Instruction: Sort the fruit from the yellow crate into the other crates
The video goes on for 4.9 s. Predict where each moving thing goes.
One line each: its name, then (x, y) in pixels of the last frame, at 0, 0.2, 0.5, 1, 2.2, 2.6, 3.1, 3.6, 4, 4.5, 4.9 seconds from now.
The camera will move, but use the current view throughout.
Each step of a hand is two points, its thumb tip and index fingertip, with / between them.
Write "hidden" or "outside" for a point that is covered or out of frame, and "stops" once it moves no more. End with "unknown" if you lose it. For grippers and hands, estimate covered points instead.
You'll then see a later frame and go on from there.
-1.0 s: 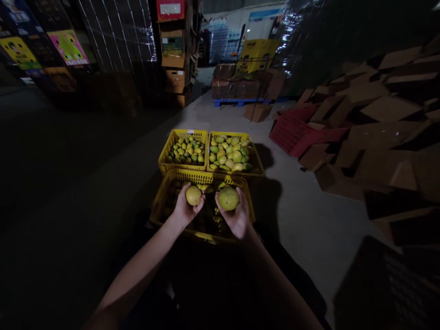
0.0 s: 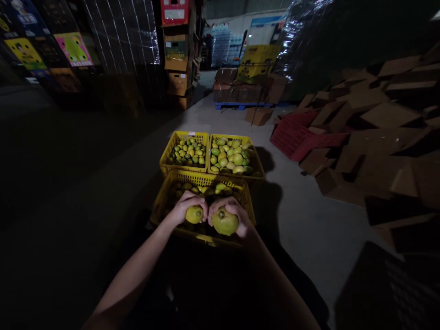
small yellow lemon: (195, 214) (194, 204) (191, 193) (192, 200) (195, 203) (195, 211) (203, 215) (217, 212) stops
large green lemon: (225, 221) (223, 211) (227, 201) (223, 208) hidden (198, 197) (183, 190) (195, 209) (199, 212) (197, 210) (195, 211)
left hand: (205, 201)/(205, 214) (196, 188)/(203, 197) (188, 183)/(192, 185) (194, 188)/(196, 192) (196, 194)/(203, 188) (193, 193)/(197, 195) (177, 178)/(186, 180) (196, 193)/(203, 199) (201, 196)/(209, 203) (197, 194)/(206, 203) (196, 194)/(206, 202)
right hand: (225, 208)/(218, 211) (225, 194)/(217, 196) (235, 189)/(231, 189) (225, 190)/(217, 195) unknown

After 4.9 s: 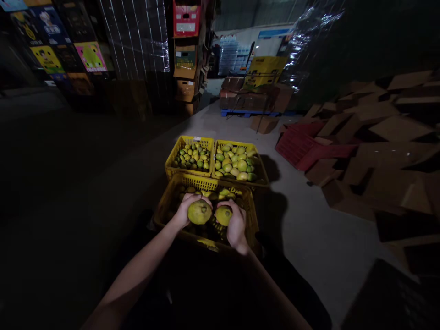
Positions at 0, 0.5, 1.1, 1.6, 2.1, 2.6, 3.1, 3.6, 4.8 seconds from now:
small yellow lemon: (224, 215) (223, 214) (218, 204) stops
large green lemon: (199, 213) (198, 209) (193, 196) (198, 198) (195, 198) (194, 199) (192, 200) (190, 198) (192, 196)
left hand: (201, 196)/(210, 205) (198, 193)/(206, 199) (188, 188)/(199, 191) (191, 189)/(203, 190) (191, 192)/(200, 191) (194, 187)/(201, 187) (190, 189)/(193, 190) (187, 189)/(190, 190) (187, 193)/(194, 187)

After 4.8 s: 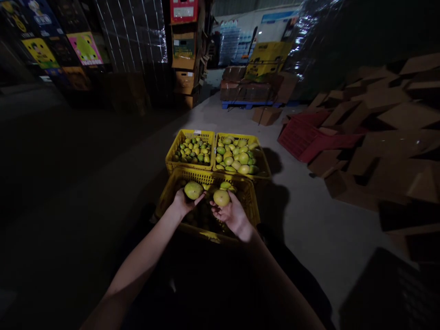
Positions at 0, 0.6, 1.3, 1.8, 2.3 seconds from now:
small yellow lemon: (221, 197) (222, 198) (223, 191) (219, 187) hidden
large green lemon: (193, 190) (197, 189) (202, 197) (207, 202) (209, 211)
left hand: (188, 187)/(195, 181) (187, 179)/(196, 180) (198, 183)/(207, 179) (205, 188)/(211, 182) (212, 190)/(212, 189)
right hand: (227, 192)/(216, 197) (226, 190)/(218, 195) (219, 189)/(227, 186) (207, 198)/(218, 180) (205, 205)/(209, 186)

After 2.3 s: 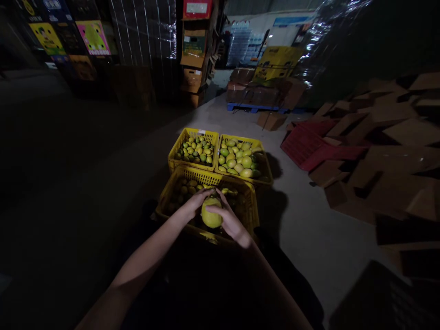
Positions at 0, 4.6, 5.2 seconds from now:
left hand: (215, 192)/(216, 190) (185, 175)/(189, 173) (182, 173)/(185, 171)

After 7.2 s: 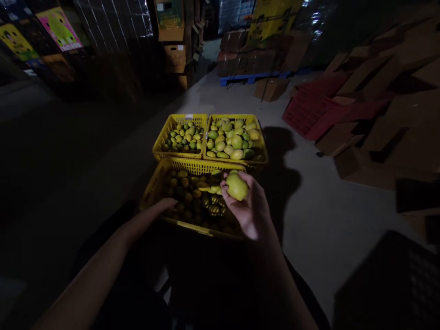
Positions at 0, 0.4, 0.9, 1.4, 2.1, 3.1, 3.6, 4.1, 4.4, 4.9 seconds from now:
yellow-green oval lemon: (237, 187) (239, 185) (240, 187) (233, 186) (212, 180) (201, 176) stops
right hand: (239, 171)/(239, 173) (242, 171)/(239, 172) (241, 173)/(240, 174) (235, 173)/(232, 175) (219, 174)/(219, 170) (202, 176)/(208, 168) (205, 175)/(209, 166) (208, 172)/(208, 170) stops

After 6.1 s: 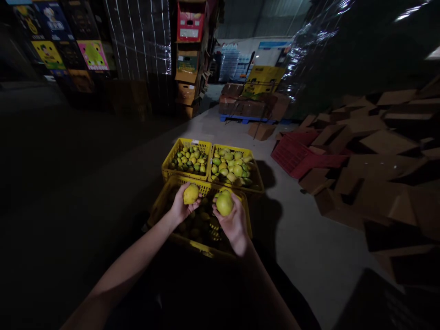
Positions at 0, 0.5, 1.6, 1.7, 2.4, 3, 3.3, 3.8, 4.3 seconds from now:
yellow-green oval lemon: (224, 204) (227, 204) (201, 193) (198, 192) (185, 193) (192, 203) (193, 204) (191, 191) hidden
bright yellow lemon: (190, 194) (190, 199) (196, 209) (195, 204) (216, 206) (215, 209) (213, 208) (211, 197) (208, 198)
left hand: (191, 183)/(199, 188) (190, 187)/(194, 186) (197, 196)/(201, 196) (193, 189)/(198, 191) (186, 182)/(191, 188) (197, 191)/(201, 204) (198, 192)/(202, 204) (186, 183)/(195, 186) unknown
right hand: (230, 194)/(226, 195) (232, 191)/(224, 194) (201, 198)/(204, 187) (186, 207)/(193, 190) (223, 189)/(212, 197) (219, 194)/(210, 203) (218, 194)/(207, 204) (217, 191)/(213, 191) (213, 190)/(207, 193)

